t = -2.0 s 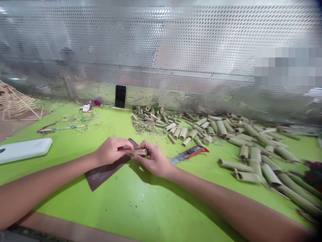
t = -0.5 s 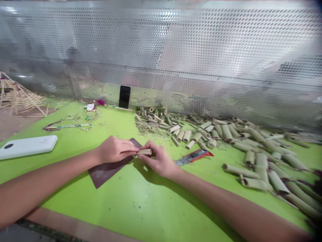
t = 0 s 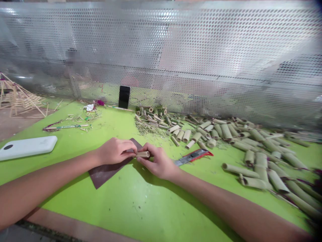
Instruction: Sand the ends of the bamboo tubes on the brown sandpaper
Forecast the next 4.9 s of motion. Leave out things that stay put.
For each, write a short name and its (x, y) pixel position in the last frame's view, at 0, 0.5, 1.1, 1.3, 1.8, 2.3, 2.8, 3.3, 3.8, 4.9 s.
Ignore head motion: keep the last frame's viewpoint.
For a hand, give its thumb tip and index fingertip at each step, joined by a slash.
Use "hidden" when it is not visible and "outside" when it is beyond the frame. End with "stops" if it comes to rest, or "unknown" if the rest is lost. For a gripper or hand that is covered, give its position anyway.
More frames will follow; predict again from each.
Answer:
left hand: (135, 154)/(135, 154) (136, 152)/(136, 153) (136, 151)/(137, 153) (136, 150)/(137, 152) (135, 152)/(135, 154) (133, 146)/(134, 150) (134, 154)/(139, 153) (136, 155)/(135, 156) (134, 150)/(133, 152) (137, 151)/(134, 152)

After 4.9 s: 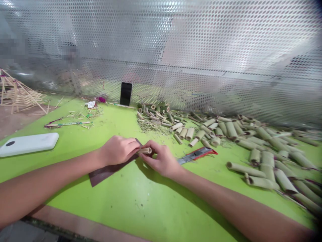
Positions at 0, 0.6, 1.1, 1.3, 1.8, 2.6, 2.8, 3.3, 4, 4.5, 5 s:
left hand: (139, 149)/(136, 149) (140, 149)/(135, 150) (136, 145)/(136, 146) (137, 148)/(139, 147) (138, 147)/(136, 148) (135, 144)/(133, 141) (140, 151)/(138, 149) (140, 150)/(138, 150) (140, 150)/(138, 148) (141, 150)/(142, 148) (127, 166)/(137, 148)

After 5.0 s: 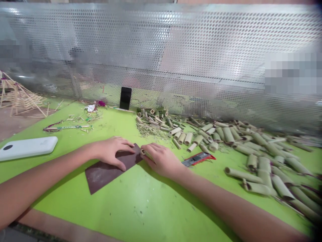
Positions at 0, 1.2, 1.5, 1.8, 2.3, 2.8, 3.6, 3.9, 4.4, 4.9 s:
short pale bamboo tube: (143, 153) (136, 161) (133, 167) (136, 160) (138, 156) (138, 160) (133, 173) (140, 156) (140, 157) (131, 176)
brown sandpaper sheet: (113, 168) (123, 170) (126, 170) stops
right hand: (142, 155)/(140, 152) (143, 159)/(133, 159) (134, 172)/(131, 166) (134, 171)/(130, 168) (134, 169)/(131, 169) (136, 166)/(132, 169) (135, 173)/(130, 172) (137, 167)/(132, 166) (137, 166)/(131, 169) (131, 188)/(126, 177)

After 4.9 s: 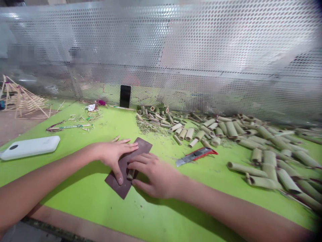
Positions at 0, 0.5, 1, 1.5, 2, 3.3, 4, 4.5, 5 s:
short pale bamboo tube: (131, 173) (143, 153) (141, 153) (140, 153) (142, 153) (142, 149) (142, 148) (141, 149) (142, 151)
brown sandpaper sheet: (127, 167) (133, 161) stops
left hand: (122, 183)/(138, 146) (138, 161)/(140, 144) (142, 156)/(135, 151) (141, 162)/(131, 157) (141, 161)/(134, 156) (136, 151)/(134, 152) (135, 151)/(132, 153) (121, 132)/(116, 139) (137, 154)/(133, 155)
right hand: (132, 183)/(126, 173) (141, 149)/(140, 156) (145, 146)/(138, 157) (139, 155)/(138, 154) (139, 157)/(139, 152) (138, 153)/(141, 148) (137, 153)/(140, 149) (138, 153)/(140, 150) (137, 156)/(139, 152)

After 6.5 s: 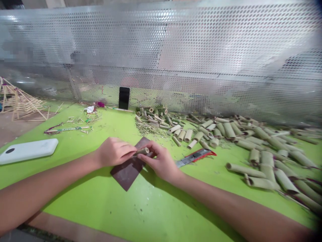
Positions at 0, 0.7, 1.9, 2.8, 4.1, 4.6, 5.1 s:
left hand: (135, 152)/(135, 152) (134, 150)/(133, 150) (128, 144)/(128, 147) (137, 154)/(133, 157) (135, 153)/(135, 153) (136, 154)/(134, 153) (134, 152)/(133, 152)

